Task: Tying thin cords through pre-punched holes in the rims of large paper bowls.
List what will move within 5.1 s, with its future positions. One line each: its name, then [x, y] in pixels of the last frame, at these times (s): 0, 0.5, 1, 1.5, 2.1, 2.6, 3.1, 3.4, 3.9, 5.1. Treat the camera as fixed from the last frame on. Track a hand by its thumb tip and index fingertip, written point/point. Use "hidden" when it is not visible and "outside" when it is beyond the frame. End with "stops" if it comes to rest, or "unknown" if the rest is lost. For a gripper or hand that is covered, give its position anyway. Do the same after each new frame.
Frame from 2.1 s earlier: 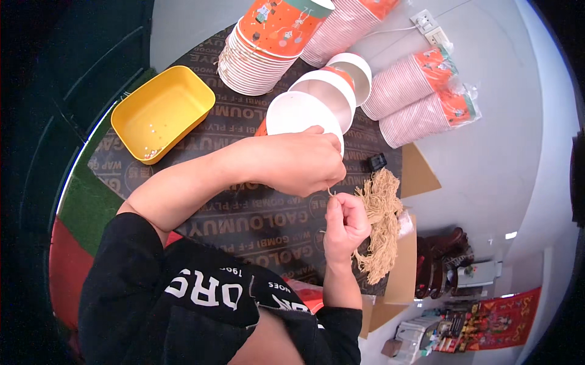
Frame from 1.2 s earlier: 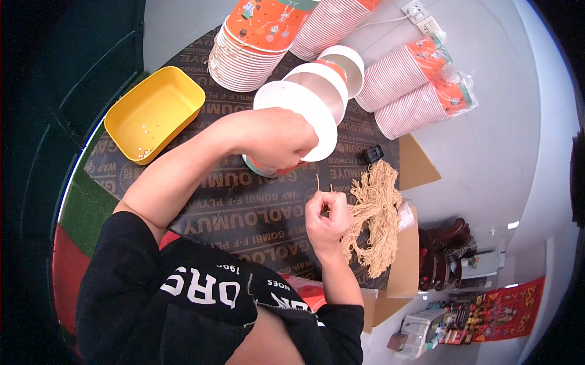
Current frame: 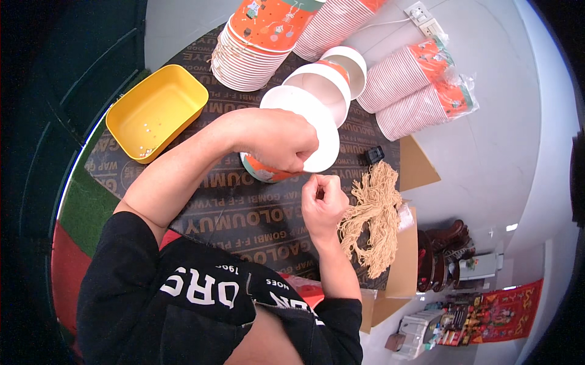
orange paper bowl with white interior: [293, 132] [288, 135] [289, 139] [290, 140] [291, 140] [293, 140] stops
thin tan cord: [317, 179] [307, 180] [303, 185] [304, 187] [308, 179] [320, 182] [331, 185] [333, 169] [331, 172] [329, 175]
left hand: [293, 164]/[290, 158] [290, 171]/[298, 167] [295, 170]/[290, 171] [291, 180]/[291, 179] [311, 167]/[305, 166] [324, 174]/[319, 179] [321, 181]/[319, 182] [323, 182]/[316, 183] [322, 177]/[322, 176] [321, 176]/[319, 174]
right hand: [310, 177]/[314, 184] [307, 180]/[311, 185] [302, 190]/[308, 191] [299, 189]/[305, 192] [303, 190]/[306, 188] [310, 190]/[312, 191] [341, 180]/[340, 176] [334, 168]/[335, 162] [331, 181]/[334, 173] [323, 182]/[327, 182]

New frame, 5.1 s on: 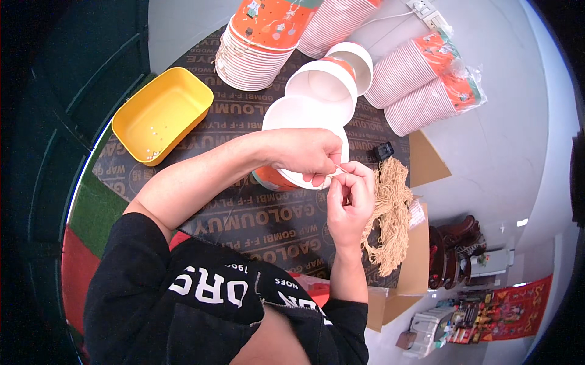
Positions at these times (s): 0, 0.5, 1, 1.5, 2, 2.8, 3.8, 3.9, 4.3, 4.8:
left hand: [330, 174]/[327, 171] [327, 176]/[325, 172] [321, 174]/[325, 170] [323, 161]/[321, 159] [333, 168]/[327, 166] [318, 145]/[317, 148] [327, 168]/[323, 166] [326, 167]/[322, 165] [327, 162]/[327, 163] [326, 171]/[321, 170]
right hand: [332, 180]/[336, 179] [329, 183]/[333, 180] [335, 178]/[338, 169] [337, 174]/[337, 166] [332, 175]/[333, 168] [325, 192]/[326, 192] [334, 173]/[331, 172] stops

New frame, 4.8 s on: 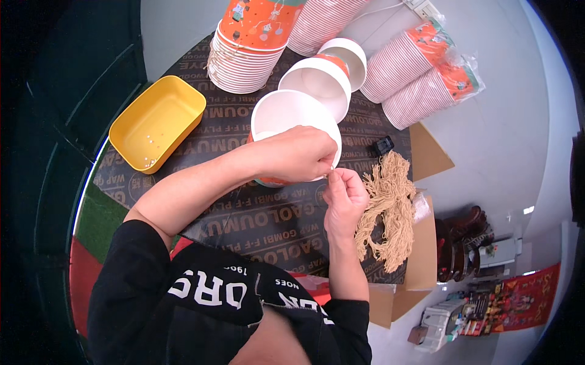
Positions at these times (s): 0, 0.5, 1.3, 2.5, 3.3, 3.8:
orange paper bowl with white interior: [294, 136] [295, 137] [295, 133] [299, 122] stops
thin tan cord: [329, 172] [336, 189] hidden [362, 136] [342, 152] [347, 155]
left hand: [322, 169]/[316, 168] [318, 168]/[312, 167] [321, 123]/[323, 125] [280, 151]/[285, 148] [322, 168]/[309, 153] [329, 183]/[323, 162]
right hand: [333, 173]/[330, 173] [348, 203]/[348, 199] [307, 184]/[314, 170] [417, 188]/[400, 196] [333, 192]/[331, 178] [330, 189]/[341, 163]

